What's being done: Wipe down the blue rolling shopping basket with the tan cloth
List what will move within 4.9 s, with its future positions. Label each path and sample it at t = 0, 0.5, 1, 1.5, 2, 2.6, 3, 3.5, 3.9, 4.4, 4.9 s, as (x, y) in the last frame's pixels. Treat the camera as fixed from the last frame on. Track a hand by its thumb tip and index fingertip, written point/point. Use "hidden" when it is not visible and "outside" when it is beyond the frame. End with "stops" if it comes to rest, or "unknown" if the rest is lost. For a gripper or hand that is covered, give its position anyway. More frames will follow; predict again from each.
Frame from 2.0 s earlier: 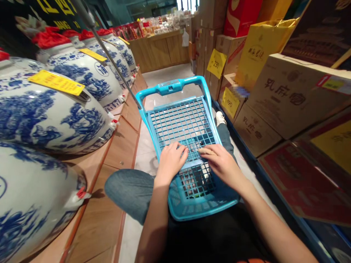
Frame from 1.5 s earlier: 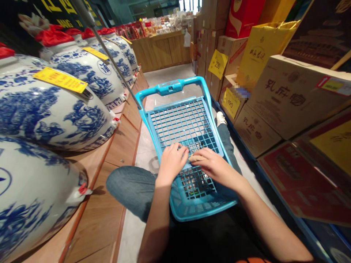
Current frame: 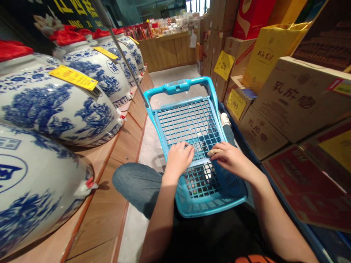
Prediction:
tan cloth: (212, 154) (216, 147) (222, 145) (223, 140) (225, 131) (220, 137) (214, 120) (200, 160) (211, 151) (203, 155) (193, 137)
right hand: (214, 158)/(209, 163) (219, 154)/(210, 157) (224, 149)/(217, 150) (224, 142)/(217, 144) (223, 132)/(219, 132) (218, 137)/(214, 138) (211, 121)/(209, 123) (207, 167)/(198, 169) (216, 157)/(209, 160) (210, 160)/(203, 162) (199, 142)/(187, 142)

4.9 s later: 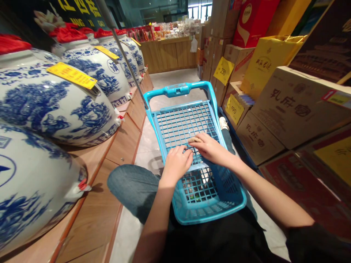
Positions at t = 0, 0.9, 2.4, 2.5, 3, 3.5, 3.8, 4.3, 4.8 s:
tan cloth: (193, 141) hidden (196, 145) (194, 148) (194, 111) (192, 120) (188, 120) (183, 120) (177, 120)
right hand: (198, 146)/(187, 146) (199, 119)/(190, 120) (208, 154)/(190, 147) (207, 158)/(188, 151) (196, 110)/(191, 106) (186, 132)/(181, 123) (179, 124)/(179, 114) (172, 130)/(172, 120) (174, 126)/(172, 121)

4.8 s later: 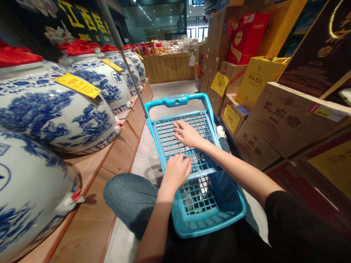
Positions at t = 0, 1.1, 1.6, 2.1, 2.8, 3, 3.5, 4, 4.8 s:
tan cloth: (178, 129) (181, 137) (161, 130) (189, 127) (192, 147) (195, 144) (189, 132) (189, 129) (186, 129)
right hand: (174, 135)/(172, 130) (185, 141)/(175, 143) (170, 135)/(155, 133) (191, 134)/(181, 135) (204, 161)/(187, 162) (208, 149)/(194, 147) (195, 134)/(189, 122) (185, 139)/(182, 128) (180, 139)/(178, 129)

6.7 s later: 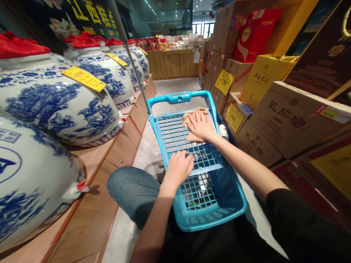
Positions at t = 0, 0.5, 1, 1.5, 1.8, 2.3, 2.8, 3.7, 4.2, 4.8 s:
tan cloth: (196, 125) (195, 135) (191, 125) (195, 133) (195, 124) (194, 138) (191, 130) (190, 134) (182, 134) (192, 135)
right hand: (187, 124)/(189, 114) (191, 150)/(190, 136) (186, 128)/(183, 118) (188, 142)/(190, 127) (186, 126)/(193, 113) (189, 150)/(186, 135) (181, 129)/(180, 118) (181, 137)/(177, 126) (173, 135)/(167, 126) (187, 138)/(180, 129)

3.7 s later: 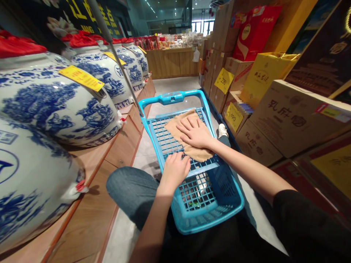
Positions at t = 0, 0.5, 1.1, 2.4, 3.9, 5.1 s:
tan cloth: (189, 134) (181, 134) (192, 135) (183, 132) (179, 128) (179, 129)
blue rolling shopping basket: (189, 163) (189, 164) (194, 163) (200, 165) stops
left hand: (188, 159)/(188, 159) (189, 160)/(188, 160) (193, 160)/(193, 160) (198, 160)/(197, 158) stops
right hand: (181, 137)/(176, 125) (172, 135)/(166, 126) (186, 138)/(179, 129) (170, 133)/(160, 125) (168, 124)/(161, 119) (170, 128)/(166, 119)

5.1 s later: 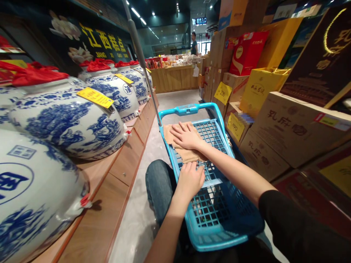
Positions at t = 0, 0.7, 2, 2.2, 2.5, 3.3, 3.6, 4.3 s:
tan cloth: (182, 141) (207, 137) (184, 142) (186, 141) (183, 141) (184, 141) (183, 141) (200, 137)
right hand: (173, 139)/(169, 131) (197, 124)/(200, 116) (174, 146)/(171, 135) (176, 149)/(173, 138) (172, 143)/(170, 132) (172, 146)/(168, 135) (171, 141)/(167, 131) (188, 125)/(188, 119)

